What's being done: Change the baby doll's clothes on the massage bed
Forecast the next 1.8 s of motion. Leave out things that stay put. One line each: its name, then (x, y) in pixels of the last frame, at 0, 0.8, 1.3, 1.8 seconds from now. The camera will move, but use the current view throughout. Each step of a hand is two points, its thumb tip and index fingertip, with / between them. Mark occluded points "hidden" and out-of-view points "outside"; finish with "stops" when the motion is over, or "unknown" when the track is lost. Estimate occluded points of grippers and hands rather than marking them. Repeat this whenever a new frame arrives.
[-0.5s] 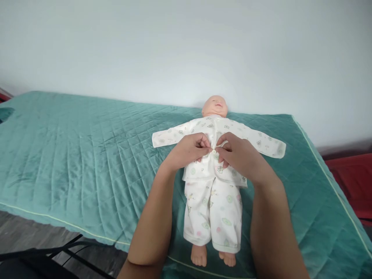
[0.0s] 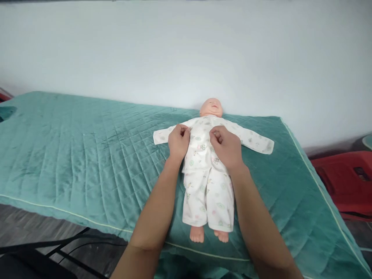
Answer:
left hand: (188, 130)/(189, 130) (152, 138)/(155, 130) (164, 167)/(166, 157) (188, 219)/(188, 217)
right hand: (215, 136)/(212, 135) (256, 150)/(262, 141) (242, 191)/(238, 175) (210, 223)/(204, 223)

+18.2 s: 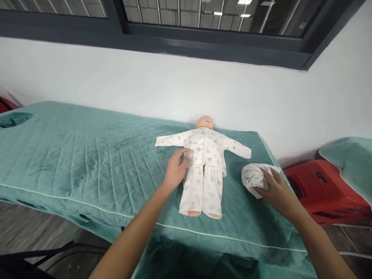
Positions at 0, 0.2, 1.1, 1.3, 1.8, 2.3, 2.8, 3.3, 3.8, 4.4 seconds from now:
left hand: (188, 156)/(191, 151) (196, 144)/(199, 138) (202, 132)/(207, 128) (202, 132)/(207, 129) (202, 133)/(207, 131) (206, 128)/(207, 132) (207, 130)/(207, 135) (206, 135)/(208, 138) stops

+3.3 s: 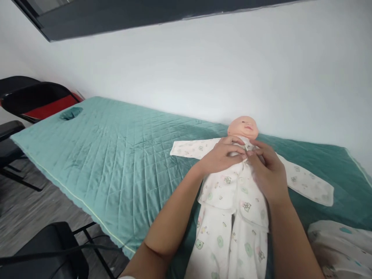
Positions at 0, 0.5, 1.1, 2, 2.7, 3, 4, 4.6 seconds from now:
left hand: (247, 157)/(249, 161) (244, 161)/(249, 161) (249, 162)/(245, 161) (243, 159)/(243, 157) (243, 159)/(244, 160) (246, 161)/(248, 158) (240, 184)/(245, 184) (241, 181)/(242, 181)
right hand: (249, 153)/(250, 159) (251, 159)/(248, 162) (245, 161)/(247, 161) (249, 163)/(247, 161) (247, 159)/(248, 160) (247, 159)/(249, 161) (248, 177)/(252, 185) (243, 183)/(245, 186)

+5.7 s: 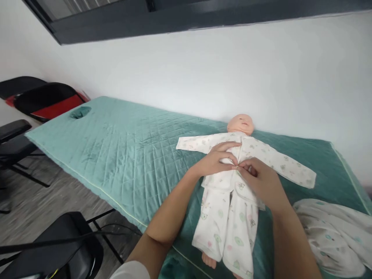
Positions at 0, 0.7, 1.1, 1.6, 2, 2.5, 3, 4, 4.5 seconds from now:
white patterned baby shirt: (238, 163) (238, 162) (237, 162) (238, 162) (239, 163) (236, 162) (236, 160) (235, 160) (234, 156)
left hand: (238, 169)/(237, 168) (241, 168)/(237, 169) (237, 168)/(235, 170) (238, 167)/(236, 169) (241, 170)/(241, 164) (235, 166)/(232, 165) (230, 156)/(227, 154) (216, 140)/(216, 135) (200, 138)/(204, 135)
right hand: (239, 168)/(240, 170) (242, 166)/(241, 168) (241, 168)/(241, 171) (242, 168)/(240, 170) (242, 165)/(241, 172) (236, 165)/(243, 174) (265, 155)/(268, 159) (262, 154)/(259, 144) (260, 141)/(254, 134)

